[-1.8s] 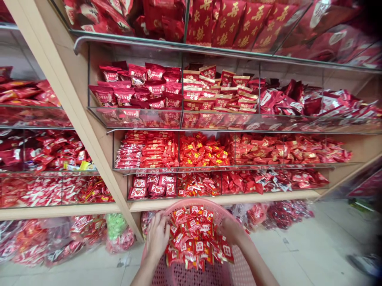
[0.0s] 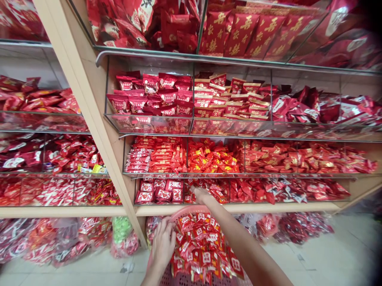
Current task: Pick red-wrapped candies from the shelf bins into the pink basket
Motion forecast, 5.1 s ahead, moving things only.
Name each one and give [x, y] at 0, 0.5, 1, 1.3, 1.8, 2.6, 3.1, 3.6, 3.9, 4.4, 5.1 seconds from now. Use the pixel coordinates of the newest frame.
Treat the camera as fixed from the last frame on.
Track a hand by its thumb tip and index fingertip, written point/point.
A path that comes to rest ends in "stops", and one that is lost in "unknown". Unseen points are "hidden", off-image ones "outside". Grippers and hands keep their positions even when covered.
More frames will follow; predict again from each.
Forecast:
red-wrapped candy: hidden hidden [195, 190] [217, 207] [226, 239] hidden hidden hidden hidden hidden hidden
red-wrapped candy: hidden hidden hidden hidden hidden hidden hidden [216, 191] [224, 211] [233, 247] [225, 239]
right hand: [198, 202]/[191, 191] [199, 202]/[192, 192] [198, 194]/[194, 186] [219, 207]/[217, 203] [237, 252]/[226, 250] [232, 257]/[227, 254] [218, 195]/[221, 193] [216, 193]/[220, 193] [224, 214]/[229, 214] [236, 250]/[232, 243] [230, 245]/[228, 238]

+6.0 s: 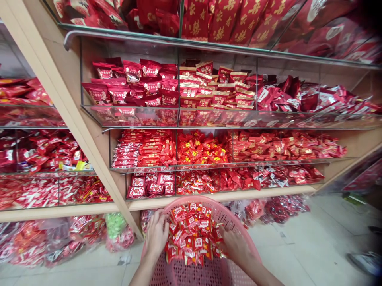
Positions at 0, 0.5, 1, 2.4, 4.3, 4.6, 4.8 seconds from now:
right hand: [223, 241]/[219, 226] [220, 224]/[219, 215] [208, 188]/[211, 182] [217, 214]/[218, 221] unknown

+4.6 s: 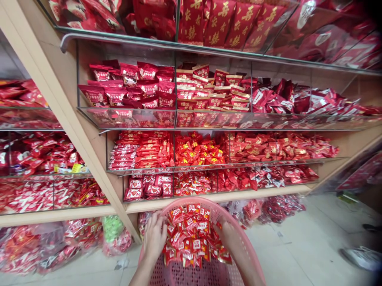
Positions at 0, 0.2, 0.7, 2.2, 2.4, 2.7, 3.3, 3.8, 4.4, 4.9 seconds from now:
right hand: [217, 224]/[219, 221] [218, 226]/[220, 221] [214, 200]/[215, 203] [219, 214]/[223, 223] [219, 214]/[219, 220] [214, 210]/[215, 212] [215, 235]/[211, 219] [223, 237]/[212, 219] [209, 195]/[208, 193] [202, 176]/[202, 178]

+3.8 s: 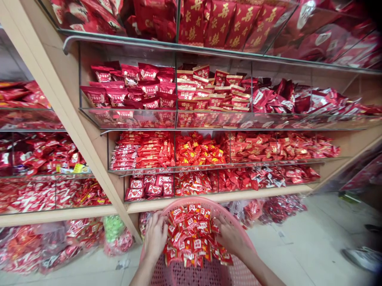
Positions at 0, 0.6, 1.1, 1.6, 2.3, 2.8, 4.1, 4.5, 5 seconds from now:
red-wrapped candy: hidden hidden hidden [201, 192] [188, 231] [190, 236] [213, 228] hidden hidden
left hand: [164, 223]/[168, 220] [164, 223]/[168, 219] [163, 224]/[168, 220] [162, 222]/[166, 215] [180, 225]/[180, 228] [182, 229]/[181, 233] [166, 221]/[167, 218] [161, 220]/[160, 213] [161, 220]/[161, 214]
right hand: [223, 237]/[213, 219] [210, 195]/[208, 193] [203, 176]/[203, 178] [207, 196]/[207, 200] [196, 232]/[197, 239] [197, 229]/[200, 239] [211, 231]/[212, 219] [219, 225]/[222, 217] [215, 223]/[217, 213]

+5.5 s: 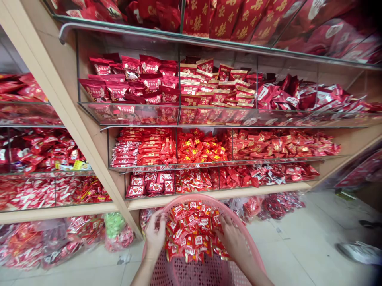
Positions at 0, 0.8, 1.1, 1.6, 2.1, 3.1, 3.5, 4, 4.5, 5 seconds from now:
red candy with white label: hidden hidden hidden hidden [189, 218] [182, 228] [204, 212] hidden hidden hidden
left hand: [163, 217]/[163, 212] [162, 219]/[160, 205] [162, 219]/[160, 205] [162, 219]/[161, 205] [168, 216]/[171, 213] [176, 219]/[177, 222] [164, 217]/[164, 211] [163, 218]/[164, 205] [163, 218]/[167, 210] [164, 218]/[167, 211]
right hand: [221, 229]/[219, 218] [201, 185]/[204, 179] [194, 180]/[200, 174] [207, 176]/[206, 174] [197, 217]/[192, 211] [191, 225]/[193, 230] [209, 212]/[210, 215] [206, 230]/[201, 233] [205, 230]/[200, 225] [197, 243]/[193, 234]

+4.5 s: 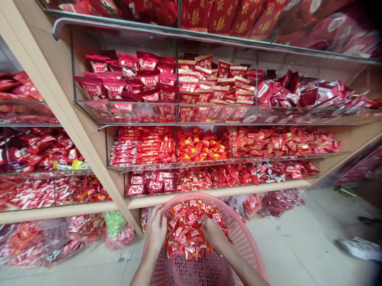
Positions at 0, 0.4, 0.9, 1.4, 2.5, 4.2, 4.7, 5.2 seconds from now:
red candy with white label: hidden hidden hidden hidden [194, 196] [212, 233] [209, 233] [209, 233]
right hand: [205, 228]/[200, 224] [197, 241]/[193, 232] [196, 207]/[197, 207] unknown

